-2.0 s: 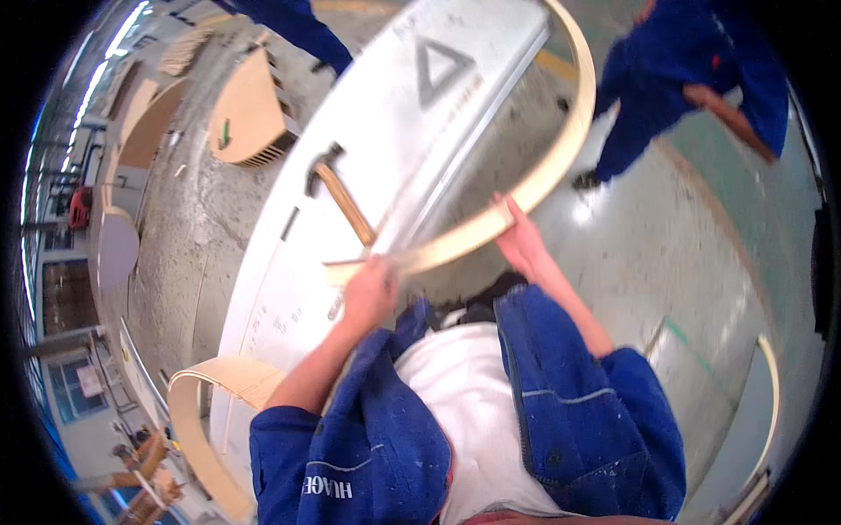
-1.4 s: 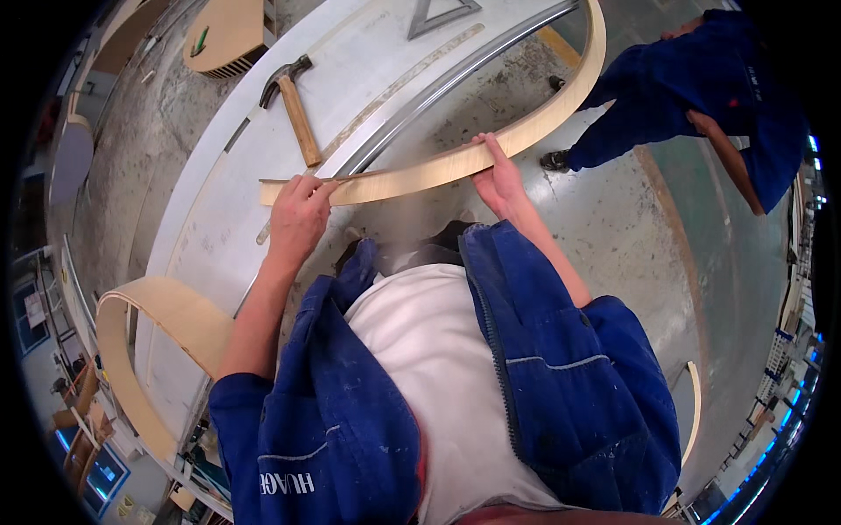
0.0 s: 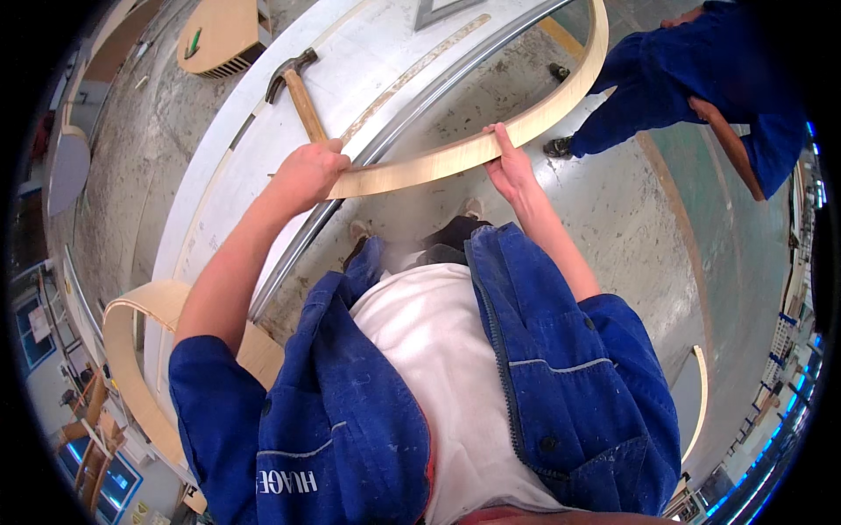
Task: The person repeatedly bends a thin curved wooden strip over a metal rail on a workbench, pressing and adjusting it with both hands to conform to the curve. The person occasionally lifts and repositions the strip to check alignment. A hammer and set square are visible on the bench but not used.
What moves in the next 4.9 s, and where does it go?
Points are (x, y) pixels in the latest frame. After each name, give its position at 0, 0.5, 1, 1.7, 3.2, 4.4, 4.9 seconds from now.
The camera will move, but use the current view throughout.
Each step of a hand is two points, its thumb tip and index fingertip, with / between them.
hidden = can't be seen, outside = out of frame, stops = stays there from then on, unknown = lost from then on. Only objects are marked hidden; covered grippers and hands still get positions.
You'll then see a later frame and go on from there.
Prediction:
thin curved wooden strip: (510, 135) (512, 134) (514, 136) (528, 130) (567, 100) (568, 75) (472, 156)
small metal blade: (350, 172) (353, 171) (353, 168) (353, 164) (292, 194) (297, 190) (283, 188)
left hand: (335, 172)/(342, 168) (335, 171)/(340, 165) (342, 184)/(347, 181) (341, 169)/(340, 162) (298, 201)/(285, 194) (300, 195)/(287, 186) (291, 194)/(276, 189)
right hand: (501, 125)/(490, 127) (499, 125)/(488, 125) (501, 127)/(491, 127) (499, 131)/(488, 131) (322, 154)/(317, 144) (310, 165)/(313, 165) (298, 165)/(304, 163)

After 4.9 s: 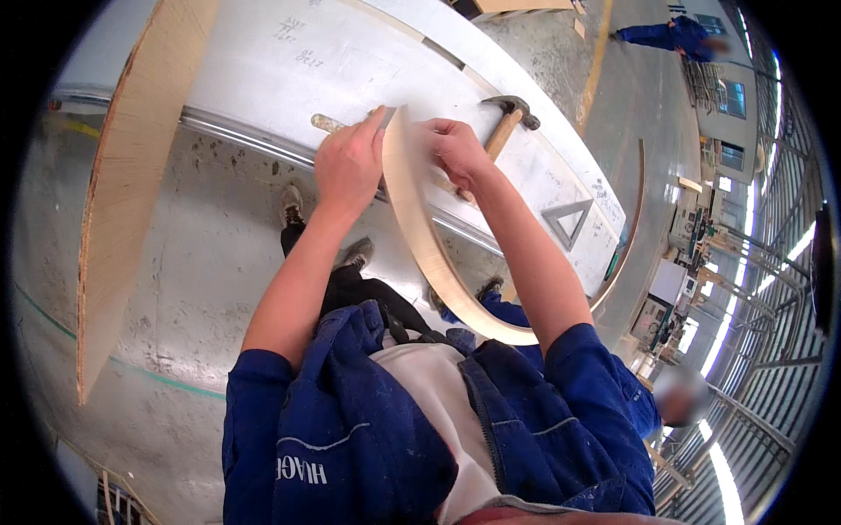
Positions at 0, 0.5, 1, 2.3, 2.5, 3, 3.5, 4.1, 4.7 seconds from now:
thin curved wooden strip: (480, 319) (477, 317) (476, 313) (487, 326) (481, 318) (467, 310) (445, 284) stops
small metal blade: (386, 119) (392, 119) (397, 138) (401, 238) (396, 218) (384, 113) hidden hidden hidden
left hand: (381, 131)/(383, 108) (385, 128)/(389, 109) (388, 153)/(394, 134) (404, 228)/(404, 236) (388, 226)/(391, 234) (374, 98)/(376, 96) (391, 107)/(405, 139) (408, 99)/(413, 133) (394, 63)/(406, 97)
right hand: (409, 129)/(408, 132) (415, 129)/(411, 133) (412, 128)/(408, 131) (404, 163)/(411, 158) (399, 159)/(403, 154) (400, 169)/(395, 159) (408, 191)/(408, 196) (411, 190)/(408, 190) (411, 190)/(411, 190)

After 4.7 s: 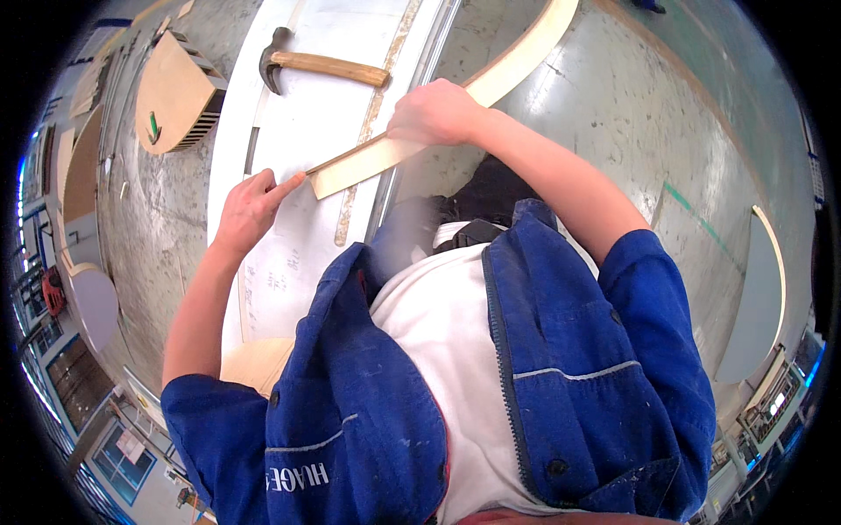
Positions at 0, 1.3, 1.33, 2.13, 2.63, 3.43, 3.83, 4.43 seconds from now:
left hand: (277, 194)/(302, 173) (302, 192)/(320, 169) (305, 194)/(320, 171) (309, 188)/(328, 167) (326, 194)/(330, 171) (348, 174)/(338, 186) (369, 183)/(368, 191) (351, 189)/(347, 173)
right hand: (394, 134)/(396, 128) (400, 132)/(401, 128) (400, 133)/(401, 128) (399, 135)/(399, 129) (396, 135)/(394, 128) (362, 163)/(354, 152) (375, 166)/(353, 155) (378, 148)/(388, 142)

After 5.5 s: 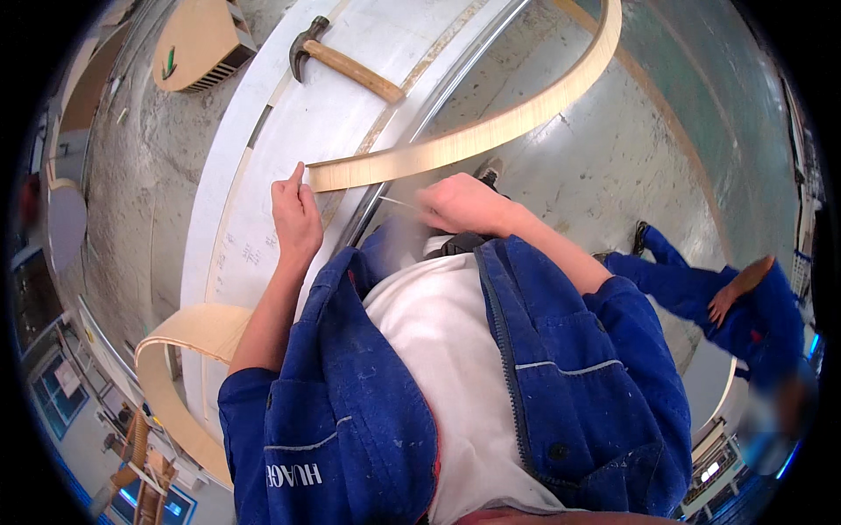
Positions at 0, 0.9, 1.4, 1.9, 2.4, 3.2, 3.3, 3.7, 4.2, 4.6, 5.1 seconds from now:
thin curved wooden strip: (506, 127) (567, 87) (539, 101) (537, 96) (556, 84) (499, 131) (499, 128) (497, 128) (502, 129) stops
left hand: (303, 186)/(303, 167) (322, 194)/(316, 189) (345, 171)/(343, 167) (329, 174)/(325, 167) (313, 196)/(312, 186) (291, 182)/(303, 173) (293, 178)/(304, 169) (283, 179)/(300, 167) (291, 182)/(311, 168) (298, 184)/(314, 172) (309, 178)/(328, 165)
right hand: (424, 218)/(435, 208) (449, 145)/(426, 134) (455, 134)/(434, 133) (457, 134)/(436, 132) (450, 143)/(433, 141) (408, 152)/(413, 146) (404, 151)/(408, 146) (402, 150)/(406, 143) (410, 149)/(415, 146) (407, 151)/(411, 144) (407, 148)/(411, 140)

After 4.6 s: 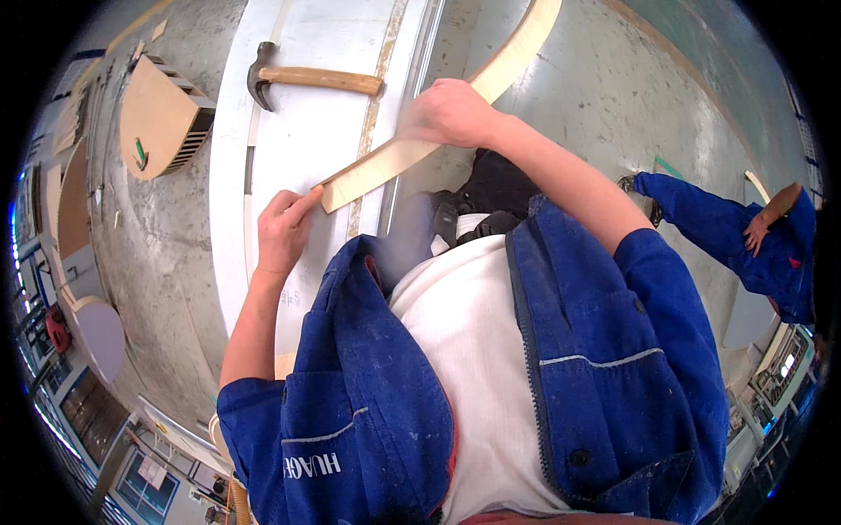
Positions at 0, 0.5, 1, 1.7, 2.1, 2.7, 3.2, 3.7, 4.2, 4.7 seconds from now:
thin curved wooden strip: (497, 77) (497, 75) (488, 77) (488, 77) (490, 76) (491, 76) (492, 73) (494, 74) (495, 77) (513, 58)
left hand: (311, 210)/(322, 192) (320, 200)/(334, 179) (335, 182)/(351, 168) (329, 184)/(350, 166) (309, 198)/(329, 180) (334, 184)/(354, 165) (328, 184)/(347, 166) (319, 194)/(337, 175) (272, 216)/(284, 197) (361, 216)/(363, 205)

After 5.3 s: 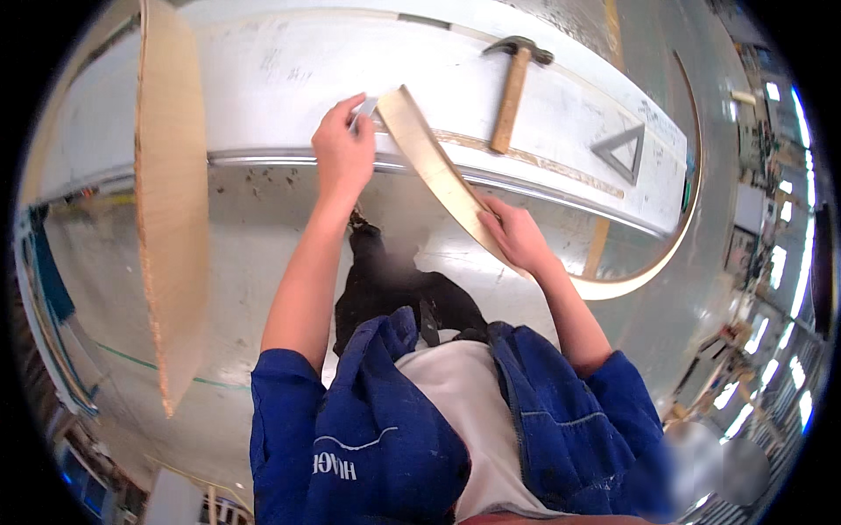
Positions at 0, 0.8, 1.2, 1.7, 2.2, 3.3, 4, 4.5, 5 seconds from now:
thin curved wooden strip: (545, 278) (534, 270) (534, 270) (534, 269) (533, 267) (534, 269) (534, 270) (530, 267) (541, 273)
small metal blade: (364, 112) (402, 103) hidden hidden hidden hidden hidden hidden hidden
left hand: (363, 115)/(363, 98) (398, 116)/(395, 102) (424, 162)/(422, 144) (384, 107)/(387, 92) (401, 130)/(407, 122) (395, 117)/(403, 107) (397, 118)/(404, 108) (426, 177)/(433, 167) (407, 177)/(415, 169)
right hand: (483, 214)/(479, 201) (492, 222)/(493, 218) (492, 222)/(492, 217) (491, 222)/(492, 218) (490, 222)/(489, 216) (490, 223)/(489, 218) (490, 222)/(489, 215) (489, 221)/(488, 216) (474, 198)/(479, 178)

